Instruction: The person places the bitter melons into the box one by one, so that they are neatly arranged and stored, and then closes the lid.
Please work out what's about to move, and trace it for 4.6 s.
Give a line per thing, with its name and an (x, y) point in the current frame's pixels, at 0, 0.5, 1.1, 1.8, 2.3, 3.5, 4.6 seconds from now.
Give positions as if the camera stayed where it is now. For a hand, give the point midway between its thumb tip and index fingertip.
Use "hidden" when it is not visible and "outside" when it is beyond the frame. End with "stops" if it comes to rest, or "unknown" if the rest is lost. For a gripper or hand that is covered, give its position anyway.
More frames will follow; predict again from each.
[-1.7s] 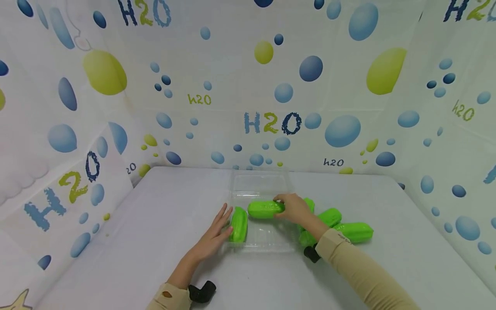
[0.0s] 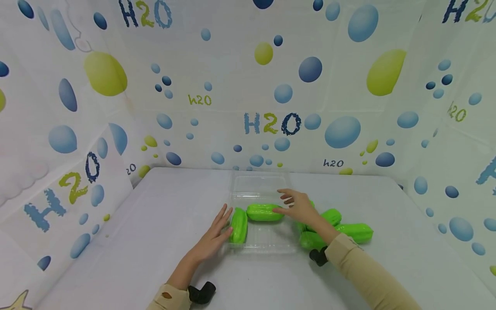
right hand: (269, 200) (273, 200) (285, 202) (302, 203) (315, 208) (338, 215) (345, 227)

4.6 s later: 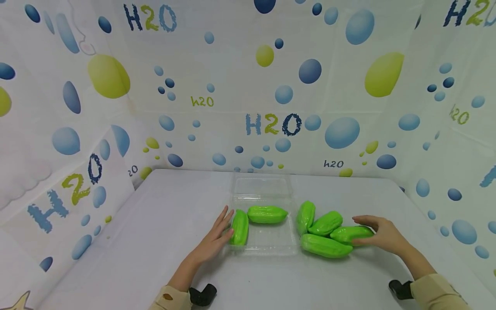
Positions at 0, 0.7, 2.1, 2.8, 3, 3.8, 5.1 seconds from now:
green bitter melon: (352, 234) (354, 235) (351, 230) (333, 219) (327, 216) (307, 213) (274, 215)
right hand: (347, 229) (348, 233) (347, 229) (330, 218) (324, 216) (304, 212) (273, 215)

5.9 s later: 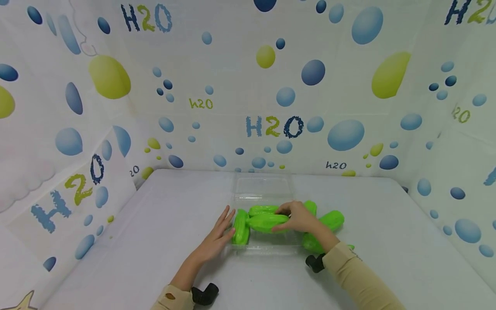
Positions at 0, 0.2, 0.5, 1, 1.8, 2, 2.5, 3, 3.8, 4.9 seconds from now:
green bitter melon: (315, 244) (315, 244) (315, 244) (315, 244) (315, 244) (315, 244) (315, 244) (315, 244) (315, 244) (328, 248)
right hand: (266, 223) (266, 224) (266, 226) (268, 228) (272, 218) (273, 216) (279, 213) (290, 215) (310, 227) (317, 243)

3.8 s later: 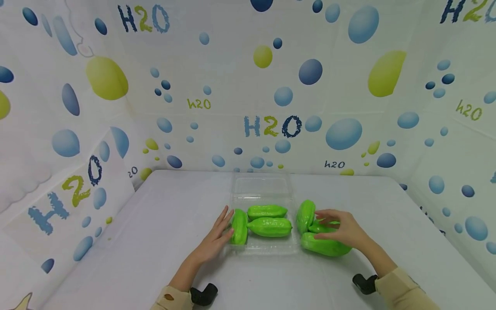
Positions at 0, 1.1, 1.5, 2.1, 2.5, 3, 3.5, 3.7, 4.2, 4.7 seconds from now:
green bitter melon: (325, 245) (325, 244) (325, 241) (329, 235) (329, 230) (327, 221) (316, 219) (309, 218) (297, 217) (281, 220)
right hand: (309, 226) (316, 242) (317, 242) (323, 237) (324, 233) (323, 224) (311, 222) (306, 221) (291, 220) (275, 222)

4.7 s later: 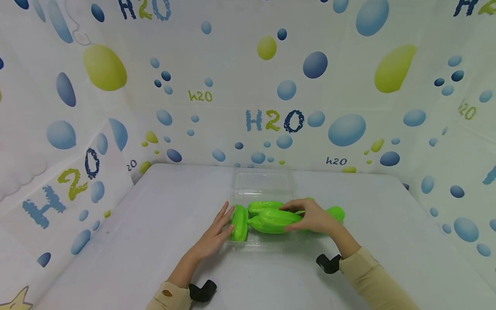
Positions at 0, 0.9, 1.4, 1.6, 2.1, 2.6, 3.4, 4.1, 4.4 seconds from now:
green bitter melon: (282, 219) (273, 231) stops
right hand: (275, 220) (266, 231) (267, 235) (267, 236) (271, 229) (278, 222) (297, 217) (314, 213) (319, 212)

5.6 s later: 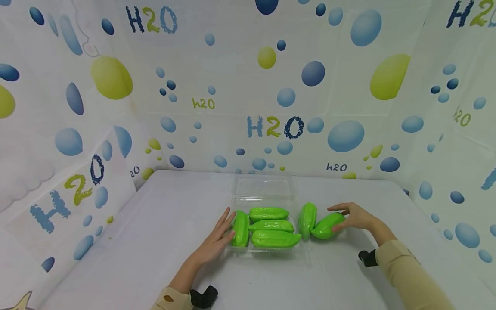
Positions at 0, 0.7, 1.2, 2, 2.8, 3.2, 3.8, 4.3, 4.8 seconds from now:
green bitter melon: (329, 226) (330, 226) (332, 228) (334, 222) (323, 210) (317, 207) (303, 207) (290, 211) (280, 211)
right hand: (323, 220) (325, 224) (328, 224) (330, 219) (322, 210) (315, 207) (302, 207) (287, 208) (277, 208)

